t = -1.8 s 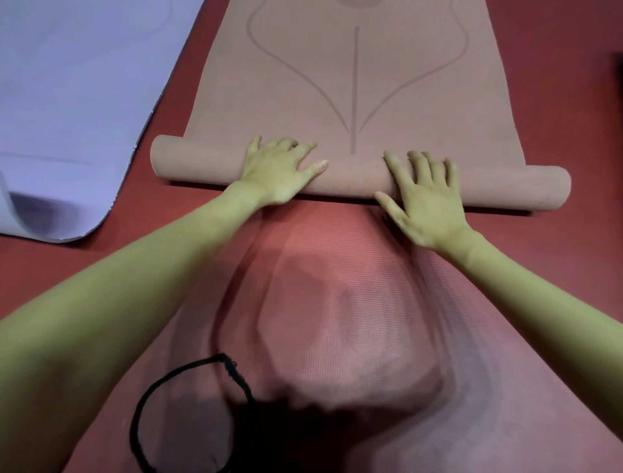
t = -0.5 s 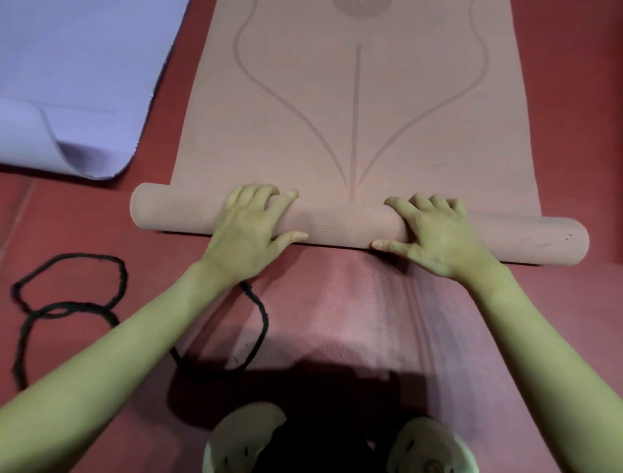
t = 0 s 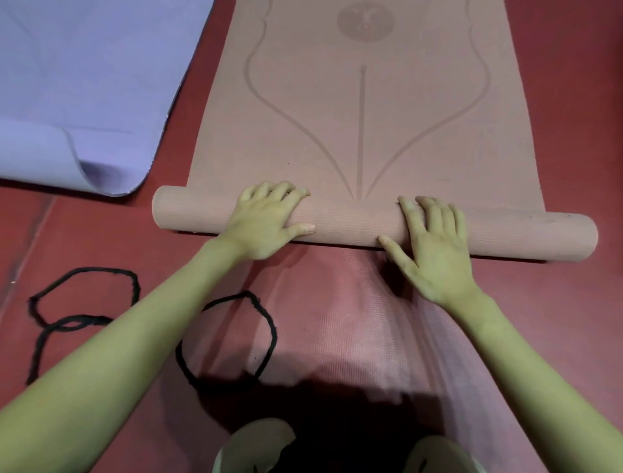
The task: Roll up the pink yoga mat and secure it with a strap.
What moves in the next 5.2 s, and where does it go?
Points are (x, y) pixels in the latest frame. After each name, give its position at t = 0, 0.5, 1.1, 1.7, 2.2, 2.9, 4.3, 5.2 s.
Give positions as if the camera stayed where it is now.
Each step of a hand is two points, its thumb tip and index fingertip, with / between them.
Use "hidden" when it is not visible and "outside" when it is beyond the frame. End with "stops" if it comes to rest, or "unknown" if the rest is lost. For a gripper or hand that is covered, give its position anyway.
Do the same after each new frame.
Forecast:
pink yoga mat: (368, 176) (366, 161) (365, 142) (366, 131) (364, 190) (365, 195) (374, 139) (365, 208)
left hand: (313, 223)/(305, 191) (309, 198)/(296, 173) (305, 172)/(296, 148) (318, 168)/(293, 128) (310, 244)/(283, 200) (320, 216)/(304, 211) (311, 166)/(300, 134) (296, 274)/(292, 218)
right hand: (384, 236)/(405, 203) (385, 191)/(401, 180) (391, 159)/(397, 156) (377, 183)/(390, 133) (378, 262)/(385, 212) (384, 239)/(395, 212) (391, 175)/(408, 144) (397, 289)/(399, 233)

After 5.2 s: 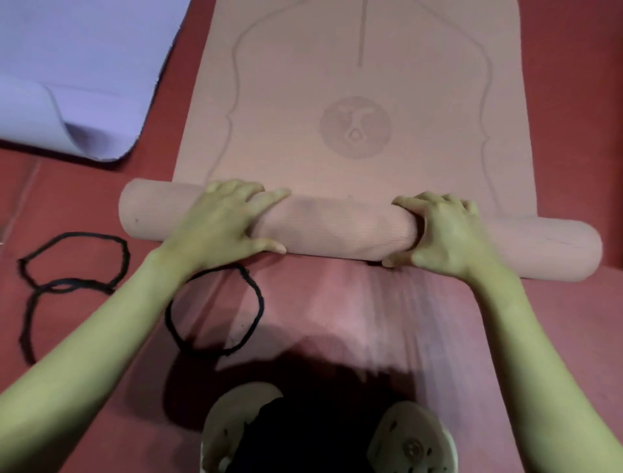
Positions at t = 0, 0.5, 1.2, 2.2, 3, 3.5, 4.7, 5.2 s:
pink yoga mat: (356, 185) (357, 191) (358, 168) (365, 121) (357, 159) (354, 200) (358, 134) (360, 108)
left hand: (284, 248)/(283, 192) (304, 222)/(303, 191) (290, 199)/(293, 166) (309, 123)/(301, 87) (307, 220)/(293, 161) (311, 238)/(296, 191) (318, 182)/(304, 134) (322, 135)/(309, 91)
right hand: (382, 267)/(389, 212) (372, 262)/(389, 203) (388, 180)/(397, 175) (390, 157)/(407, 114) (368, 236)/(389, 168) (367, 276)/(379, 205) (391, 142)/(402, 127) (378, 146)/(405, 104)

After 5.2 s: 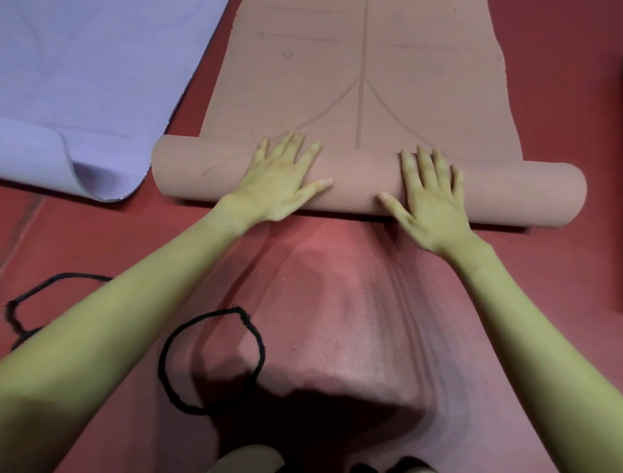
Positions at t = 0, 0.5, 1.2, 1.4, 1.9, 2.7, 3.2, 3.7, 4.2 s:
pink yoga mat: (364, 156) (365, 146) (360, 233) (360, 226) (361, 197) (365, 157) (369, 139) (363, 211) (361, 248)
left hand: (327, 181)/(315, 139) (316, 199)/(310, 134) (322, 272)/(300, 218) (320, 231)/(306, 193) (318, 215)/(318, 183) (327, 152)/(324, 126) (322, 187)/(305, 116) (314, 272)/(296, 195) (320, 297)/(299, 235)
right hand: (383, 193)/(407, 152) (378, 209)/(400, 143) (373, 314)/(389, 233) (385, 268)/(396, 221) (398, 198)/(398, 193) (386, 197)/(408, 148) (389, 208)/(402, 124) (386, 285)/(397, 205) (392, 326)/(388, 233)

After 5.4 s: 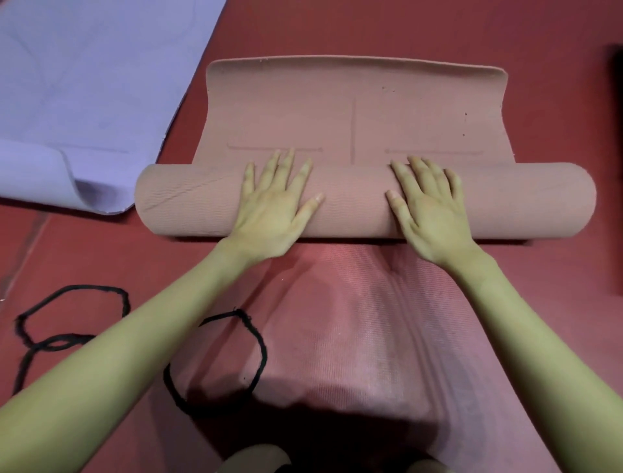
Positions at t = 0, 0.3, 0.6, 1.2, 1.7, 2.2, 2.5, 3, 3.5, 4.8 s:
pink yoga mat: (358, 180) (358, 172) (359, 190) (361, 242) (361, 212) (360, 193) (359, 182) (362, 196) (377, 281) (360, 271)
left hand: (317, 194)/(305, 158) (307, 233)/(306, 151) (303, 245)/(305, 167) (324, 274)/(312, 214) (316, 240)/(304, 188) (308, 180)/(305, 150) (314, 227)/(297, 151) (287, 240)/(290, 157) (295, 316)/(299, 221) (203, 329)/(186, 319)
right hand: (392, 192)/(399, 165) (370, 239)/(392, 153) (381, 254)/(389, 171) (385, 302)/(384, 216) (393, 199)/(390, 193) (390, 198)/(398, 166) (369, 176)/(388, 140) (382, 251)/(381, 162) (401, 339)/(390, 235) (238, 284)/(271, 229)

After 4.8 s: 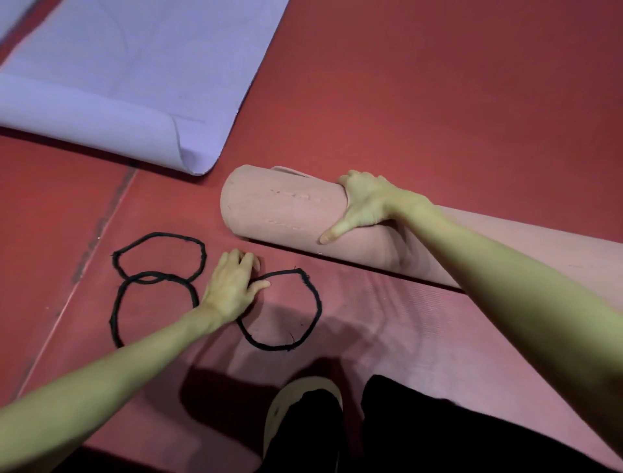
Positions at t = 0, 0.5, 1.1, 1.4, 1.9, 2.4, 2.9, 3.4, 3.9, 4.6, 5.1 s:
pink yoga mat: (419, 244) (441, 165) hidden hidden hidden hidden hidden hidden hidden hidden hidden
black elastic loop strap: (278, 309) (224, 160) hidden hidden hidden hidden hidden hidden hidden hidden hidden
left hand: (265, 283)/(251, 273) (232, 82)/(246, 104) unknown
right hand: (318, 242)/(338, 203) (360, 164)/(406, 86) unknown

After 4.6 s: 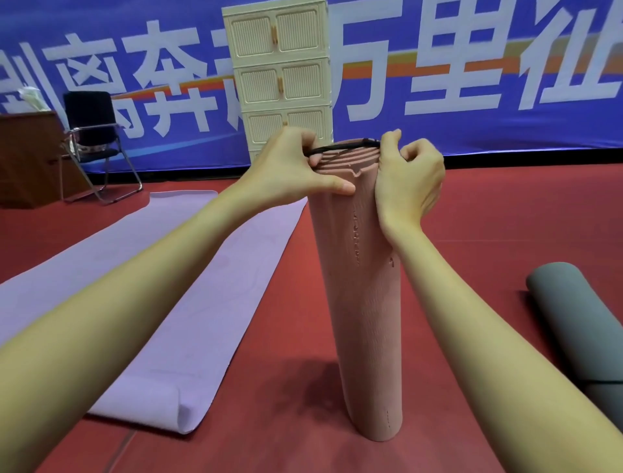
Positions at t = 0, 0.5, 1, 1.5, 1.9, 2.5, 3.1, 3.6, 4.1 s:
pink yoga mat: (364, 295) (361, 294) (366, 297) (366, 297) (366, 297) (366, 297) (366, 297) (369, 305) (359, 247)
black elastic loop strap: (346, 146) (348, 189) (349, 197) (351, 196) (350, 202) (374, 298) (374, 322) stops
left hand: (355, 189)/(311, 168) (342, 182)/(322, 189) (302, 190)/(312, 209) (303, 191)/(320, 197) (308, 197)/(311, 204) (330, 288)/(329, 306) (326, 262)/(330, 274) (316, 162)/(342, 190) (322, 264)/(332, 253)
right hand: (399, 131)/(401, 165) (398, 153)/(399, 182) (404, 176)/(405, 198) (404, 187)/(402, 204) (393, 196)/(405, 205) (413, 288)/(421, 296) (417, 295)/(411, 274) (367, 280)/(385, 222) (381, 280)/(391, 235)

